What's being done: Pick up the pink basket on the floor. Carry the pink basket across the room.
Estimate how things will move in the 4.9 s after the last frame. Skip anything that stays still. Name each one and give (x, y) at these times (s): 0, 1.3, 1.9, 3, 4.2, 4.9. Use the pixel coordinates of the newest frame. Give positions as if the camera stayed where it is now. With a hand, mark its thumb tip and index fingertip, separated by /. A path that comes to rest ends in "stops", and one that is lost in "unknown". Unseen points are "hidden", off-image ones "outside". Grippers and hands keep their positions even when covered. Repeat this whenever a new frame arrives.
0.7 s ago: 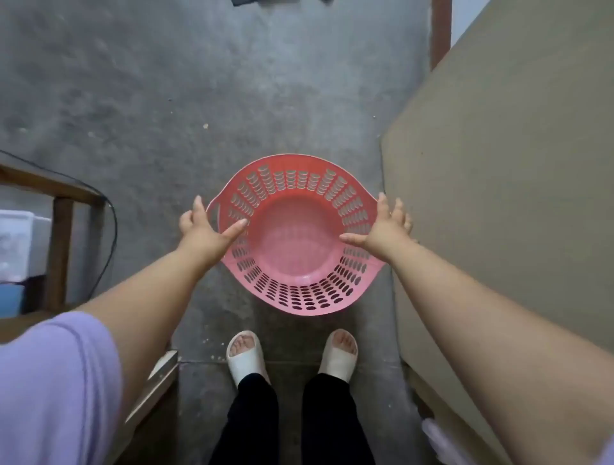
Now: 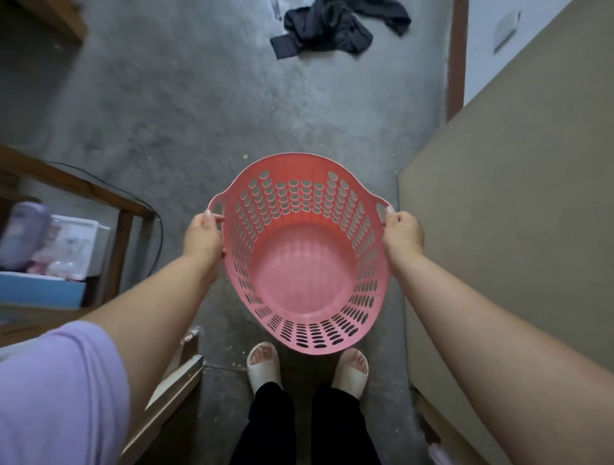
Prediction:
pink plastic laundry basket: (304, 257) outside outside outside outside outside

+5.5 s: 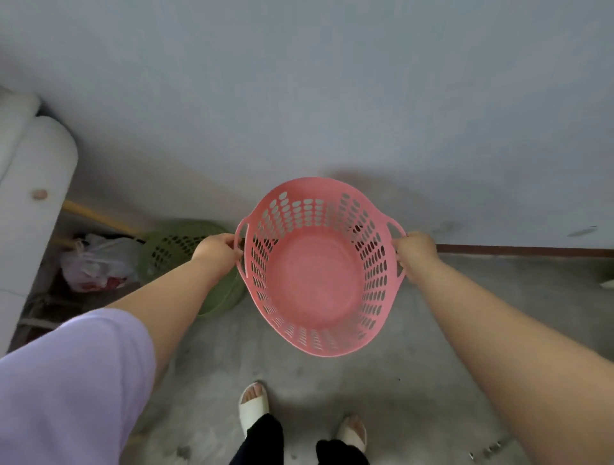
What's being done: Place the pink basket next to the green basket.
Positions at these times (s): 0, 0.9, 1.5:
pink plastic laundry basket: (318, 268) (291, 270) (286, 268)
left hand: (238, 249)/(244, 241) (253, 264)/(258, 263) (236, 264)/(236, 252)
right hand: (394, 247)/(391, 249) (332, 268)/(327, 265) (336, 265)/(342, 248)

